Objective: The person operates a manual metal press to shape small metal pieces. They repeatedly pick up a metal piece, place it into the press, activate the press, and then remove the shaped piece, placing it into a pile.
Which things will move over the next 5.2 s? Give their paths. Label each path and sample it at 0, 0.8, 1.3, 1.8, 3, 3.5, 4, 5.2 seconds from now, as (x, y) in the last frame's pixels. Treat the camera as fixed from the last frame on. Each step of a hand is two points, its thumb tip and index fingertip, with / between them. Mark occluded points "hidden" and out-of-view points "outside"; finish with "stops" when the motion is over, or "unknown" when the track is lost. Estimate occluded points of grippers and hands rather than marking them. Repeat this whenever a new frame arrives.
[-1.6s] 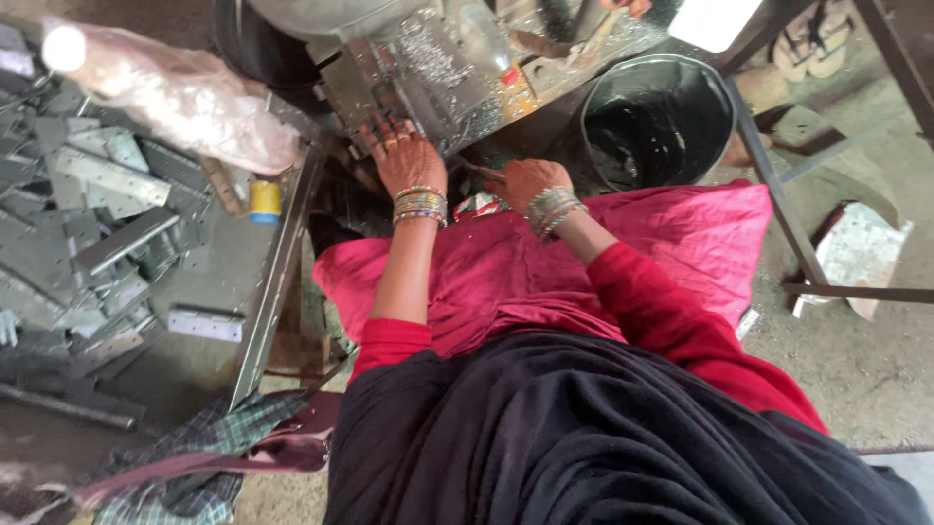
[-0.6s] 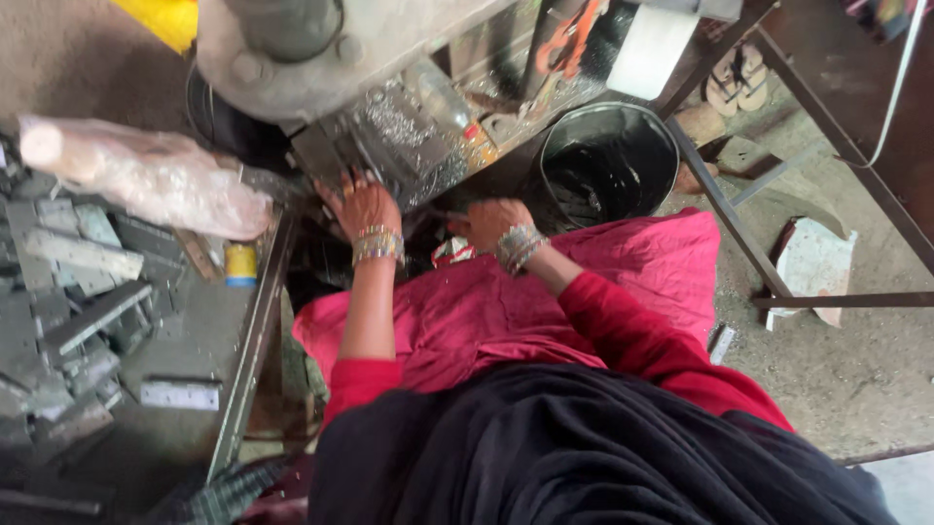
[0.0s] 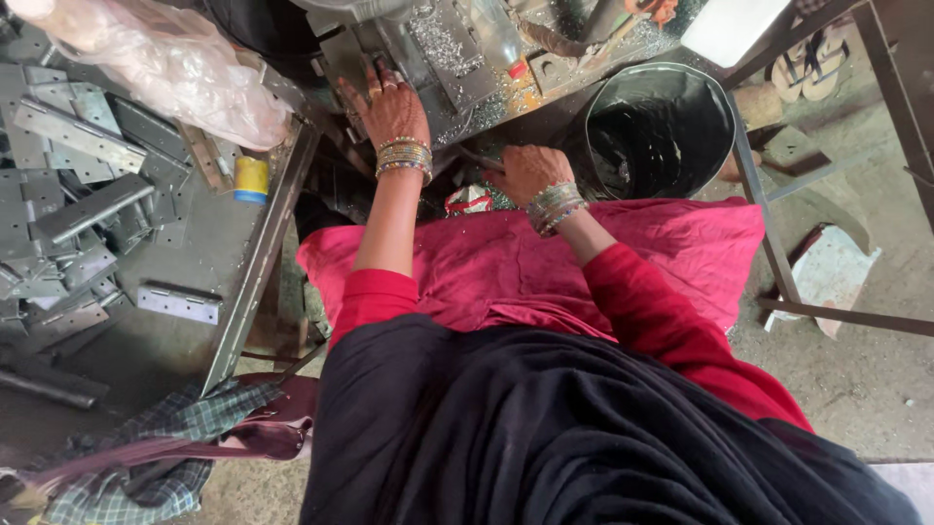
steel hinge: (379, 67) (341, 19) (442, 112) (378, 51) (394, 78) (408, 87) (399, 85) (383, 61)
left hand: (404, 96)/(396, 83) (375, 56)/(371, 30) (439, 161)/(430, 130) (421, 86)/(410, 80) (421, 108)/(406, 83) (429, 130)/(414, 98) (420, 127)/(406, 96) (410, 98)/(394, 75)
right hand: (490, 180)/(519, 179) (495, 189)/(518, 184) (477, 126)/(499, 113) (482, 115)/(498, 112) (490, 137)/(515, 140) (491, 157)/(522, 186) (489, 162)/(520, 183) (488, 156)/(523, 175)

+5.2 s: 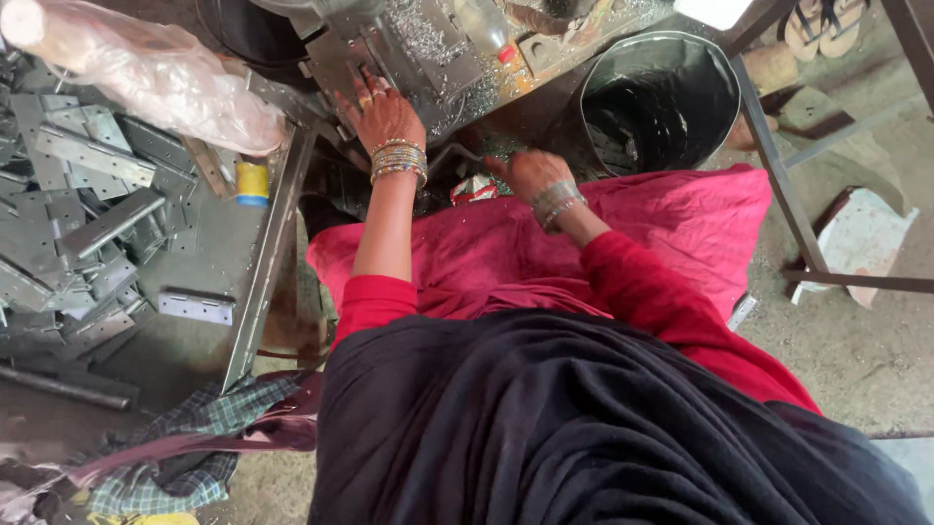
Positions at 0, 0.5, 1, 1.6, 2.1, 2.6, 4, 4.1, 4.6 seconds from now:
bent metal press lever: (455, 150) (453, 153) (452, 140) (458, 158) (461, 155) (435, 154) (450, 131) stops
steel hinge: (368, 70) (366, 80) (362, 50) (355, 51) (354, 32) (302, 149) hidden hidden hidden
steel hinge: hidden hidden hidden hidden hidden hidden (352, 75) (383, 101) (384, 86)
left hand: (396, 105)/(380, 83) (399, 112)/(384, 101) (395, 85)/(383, 74) (376, 68)/(367, 54) (379, 75)/(371, 49) (310, 163)/(286, 141) (351, 139)/(346, 102) (414, 137)/(400, 108) (409, 124)/(396, 99)
right hand: (474, 155)/(511, 172) (480, 164)/(513, 182) (479, 157)/(510, 173) (482, 169)/(517, 185) (488, 172)/(517, 182) (477, 154)/(502, 152) (469, 120)/(499, 118) (467, 124)/(494, 120) (471, 160)/(497, 148)

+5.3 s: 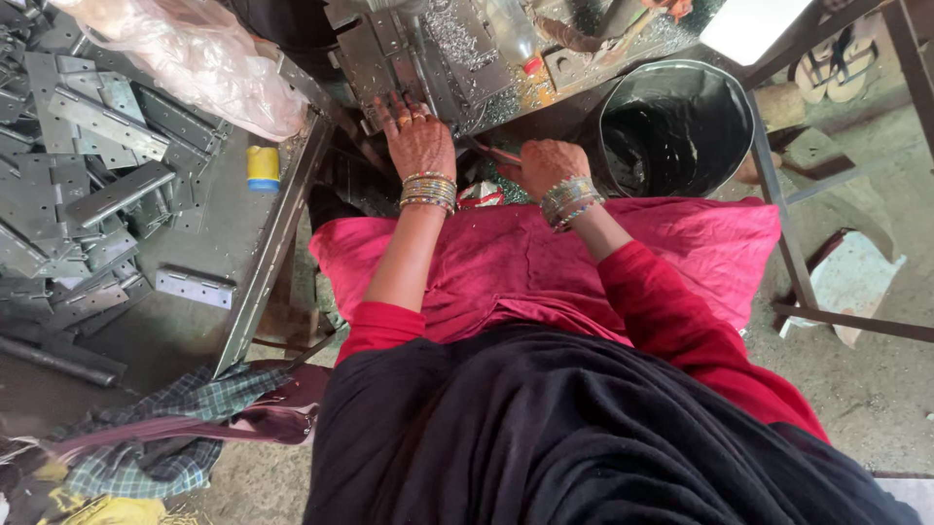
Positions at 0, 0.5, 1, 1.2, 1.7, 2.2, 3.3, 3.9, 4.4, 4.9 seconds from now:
steel hinge: (404, 82) (404, 76) (399, 65) (395, 54) (389, 43) (381, 35) (406, 77) (461, 55) (452, 74) (443, 92)
left hand: (431, 122)/(417, 107) (433, 125)/(418, 116) (426, 107)/(416, 97) (422, 96)/(414, 90) (415, 88)/(407, 68) (394, 64)/(390, 22) (431, 136)/(420, 99) (453, 87)/(443, 64) (464, 152)/(453, 99) (448, 148)/(449, 113)
right hand: (502, 177)/(533, 175) (497, 167)/(524, 166) (500, 170)/(530, 170) (503, 174)/(532, 174) (503, 181)/(532, 181) (505, 182)/(534, 180) (485, 151)/(518, 153) (491, 151)/(523, 143) stops

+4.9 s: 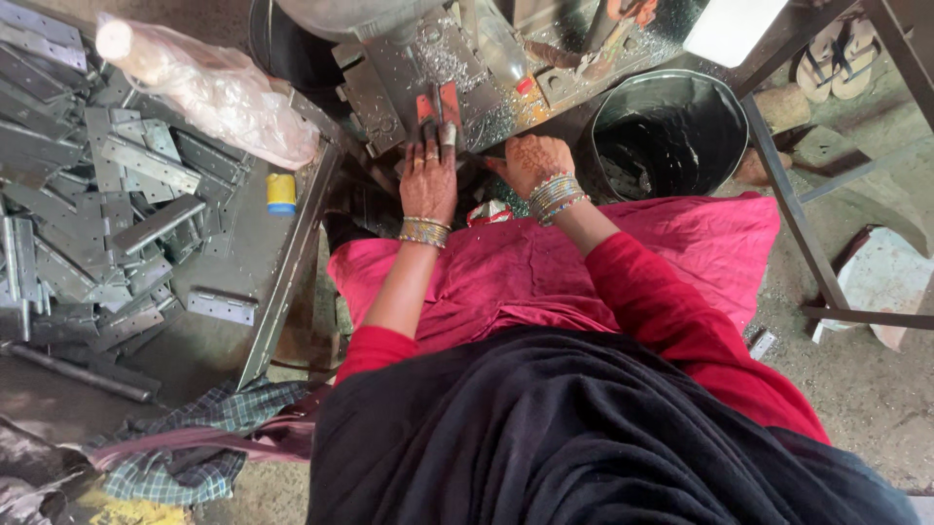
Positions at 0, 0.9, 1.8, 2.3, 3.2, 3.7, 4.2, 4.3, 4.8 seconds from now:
bent metal press lever: (473, 157) (477, 169) (475, 168) (468, 161) (447, 162) (442, 159) (439, 158) (435, 153) (457, 135)
steel hinge: (438, 111) (407, 107) (391, 82) (370, 68) hidden hidden hidden hidden hidden
steel hinge: (220, 305) (220, 305) (220, 305) (220, 305) (184, 313) (199, 281) (178, 289) (196, 290) (392, 114)
left hand: (446, 161)/(445, 130) (430, 154)/(413, 123) (418, 117)/(410, 98) (390, 90)/(383, 79) (221, 299)/(195, 300) (228, 294)/(215, 287) (214, 302)/(191, 296) (219, 295)/(200, 288) (424, 147)/(419, 130)
right hand: (486, 162)/(517, 155) (508, 201)/(532, 199) (504, 195)/(531, 194) (500, 191)/(527, 190) (487, 140)/(507, 143) (483, 139)/(504, 142) (479, 138)/(498, 141) (478, 138)/(497, 139) (474, 131)/(498, 128)

